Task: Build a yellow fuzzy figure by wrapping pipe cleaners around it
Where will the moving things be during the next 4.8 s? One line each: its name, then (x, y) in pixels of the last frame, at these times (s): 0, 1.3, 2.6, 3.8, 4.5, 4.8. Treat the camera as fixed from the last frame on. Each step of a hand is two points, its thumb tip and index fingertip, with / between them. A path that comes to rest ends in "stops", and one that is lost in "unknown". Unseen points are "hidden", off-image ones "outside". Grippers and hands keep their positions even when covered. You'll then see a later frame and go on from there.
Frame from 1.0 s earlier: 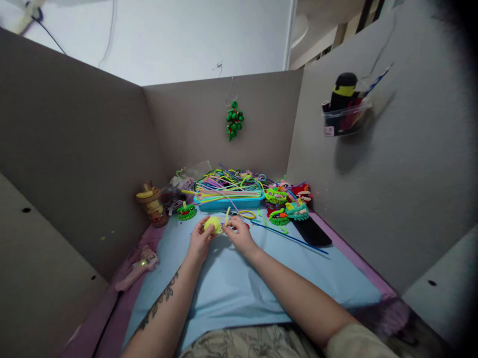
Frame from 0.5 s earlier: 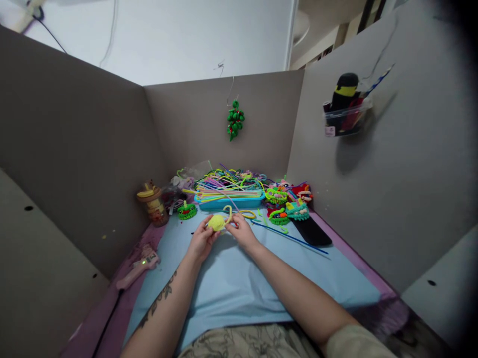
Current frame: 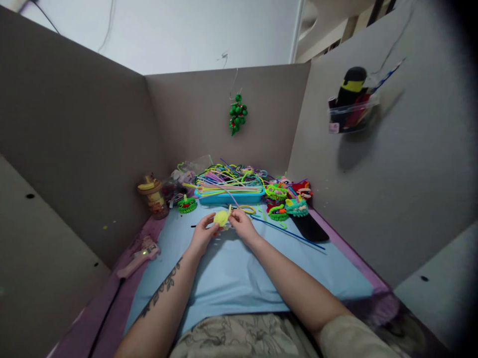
left hand: (220, 222)/(216, 214) (225, 231)/(221, 216) (225, 230)/(222, 218) (227, 233)/(223, 217) (227, 229)/(222, 218) (224, 226)/(219, 217)

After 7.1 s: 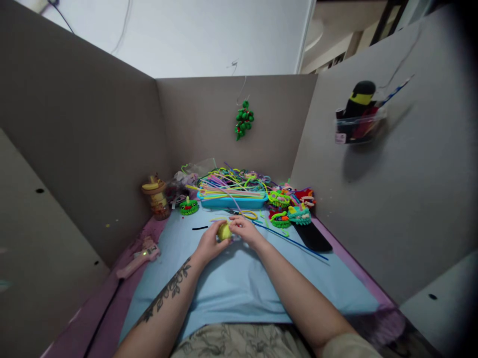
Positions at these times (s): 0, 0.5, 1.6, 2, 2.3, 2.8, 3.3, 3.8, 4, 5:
left hand: (229, 240)/(227, 222) (226, 236)/(222, 216) (225, 230)/(222, 217) (227, 233)/(222, 217) (228, 237)/(227, 221) (228, 239)/(230, 225) (229, 241)/(231, 223) (233, 242)/(231, 224) (231, 241)/(230, 223) (228, 237)/(228, 221)
right hand: (228, 226)/(229, 229) (234, 218)/(232, 223) (231, 223)/(230, 226) (231, 223)/(230, 226) (228, 227)/(227, 231) (228, 228)/(227, 227) (235, 219)/(235, 218) (237, 221)/(232, 221) (235, 223)/(229, 224) (236, 222)/(233, 220)

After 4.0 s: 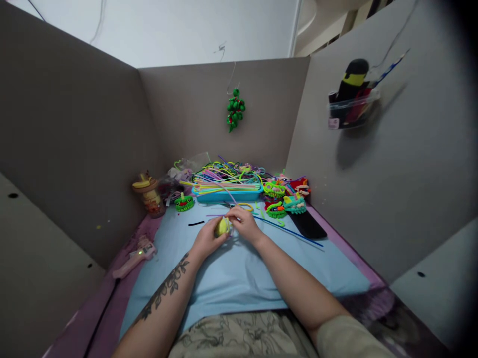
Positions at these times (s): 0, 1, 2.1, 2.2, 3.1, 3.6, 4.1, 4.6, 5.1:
yellow fuzzy pipe-cleaner figure: (223, 227) (222, 223) (220, 224) (220, 224) (213, 218) (208, 217) (215, 219) (223, 226) (222, 223)
left hand: (227, 235)/(226, 217) (224, 231)/(223, 215) (223, 231)/(222, 215) (222, 230)/(221, 215) (217, 224)/(213, 211) (212, 219)/(206, 209) (219, 219)/(214, 211) (229, 232)/(227, 219) (226, 231)/(222, 213)
right hand: (230, 217)/(224, 218) (231, 216)/(228, 214) (229, 225)/(221, 217) (229, 228)/(221, 217) (230, 224)/(223, 222) (231, 221)/(224, 223) (224, 218)/(224, 211) (227, 214)/(228, 217) (226, 220)/(227, 223)

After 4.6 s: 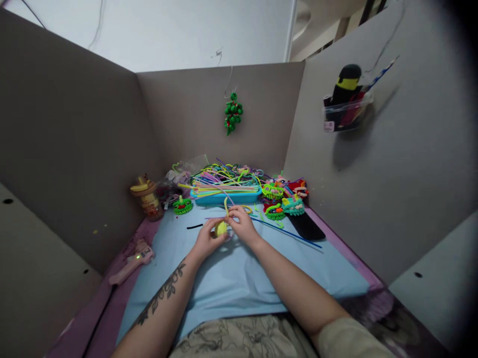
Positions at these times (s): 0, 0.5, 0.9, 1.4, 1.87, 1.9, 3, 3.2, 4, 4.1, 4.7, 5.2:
left hand: (227, 235)/(225, 222) (225, 234)/(220, 216) (227, 236)/(223, 218) (225, 235)/(222, 218) (224, 234)/(220, 219) (224, 234)/(220, 219) (221, 231)/(218, 218) (219, 230)/(217, 218) (221, 231)/(215, 215) (222, 230)/(216, 216) (225, 235)/(224, 222) (224, 233)/(220, 218)
right hand: (226, 217)/(226, 220) (225, 223)/(226, 226) (224, 224)/(225, 227) (226, 222)/(225, 225) (223, 223)/(222, 224) (223, 223)/(222, 223) (222, 228)/(221, 229) (221, 227)/(221, 227) (218, 231)/(219, 232) (221, 228)/(220, 228) (229, 224)/(216, 220) (227, 224)/(218, 223)

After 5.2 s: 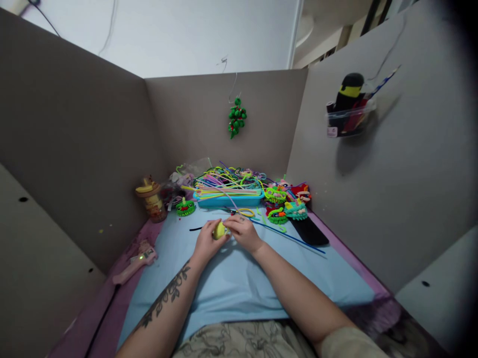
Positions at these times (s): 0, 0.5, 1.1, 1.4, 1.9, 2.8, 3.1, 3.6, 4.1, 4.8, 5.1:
left hand: (227, 235)/(223, 220) (225, 236)/(224, 220) (223, 236)/(223, 220) (223, 236)/(223, 221) (224, 234)/(220, 220) (217, 230)/(212, 217) (219, 230)/(215, 217) (227, 236)/(223, 221) (230, 237)/(226, 222) (230, 241)/(228, 223) (223, 232)/(219, 219)
right hand: (230, 227)/(221, 225) (230, 226)/(223, 227) (229, 228)/(224, 228) (230, 231)/(223, 227) (229, 231)/(221, 223) (220, 234)/(224, 236) (223, 232)/(223, 231) (226, 227)/(224, 225) (226, 227)/(224, 226) (227, 230)/(228, 233) (229, 222)/(227, 217)

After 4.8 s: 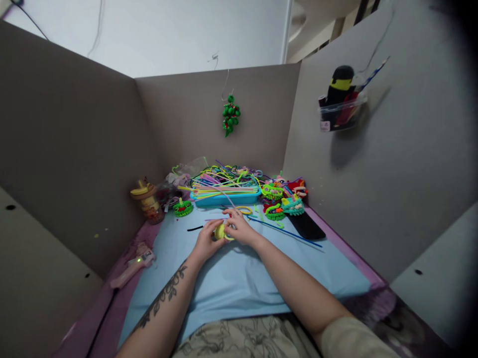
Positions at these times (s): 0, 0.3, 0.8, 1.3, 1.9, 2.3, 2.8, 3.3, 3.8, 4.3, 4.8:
left hand: (228, 240)/(225, 222) (221, 232)/(216, 219) (228, 240)/(227, 225) (218, 228)/(210, 225) (220, 227)/(218, 223) (220, 229)/(220, 226) (220, 229)/(218, 228) (219, 228)/(216, 229) (218, 226)/(216, 224) (218, 226)/(216, 223) (219, 228)/(219, 226)
right hand: (225, 229)/(225, 232) (226, 221)/(224, 216) (230, 217)/(230, 219) (224, 228)/(217, 223) (222, 228)/(221, 228) (221, 228)/(222, 229) (222, 227)/(220, 226) (223, 225)/(221, 226) (223, 224)/(223, 223) (225, 222)/(223, 219) (223, 225)/(221, 226)

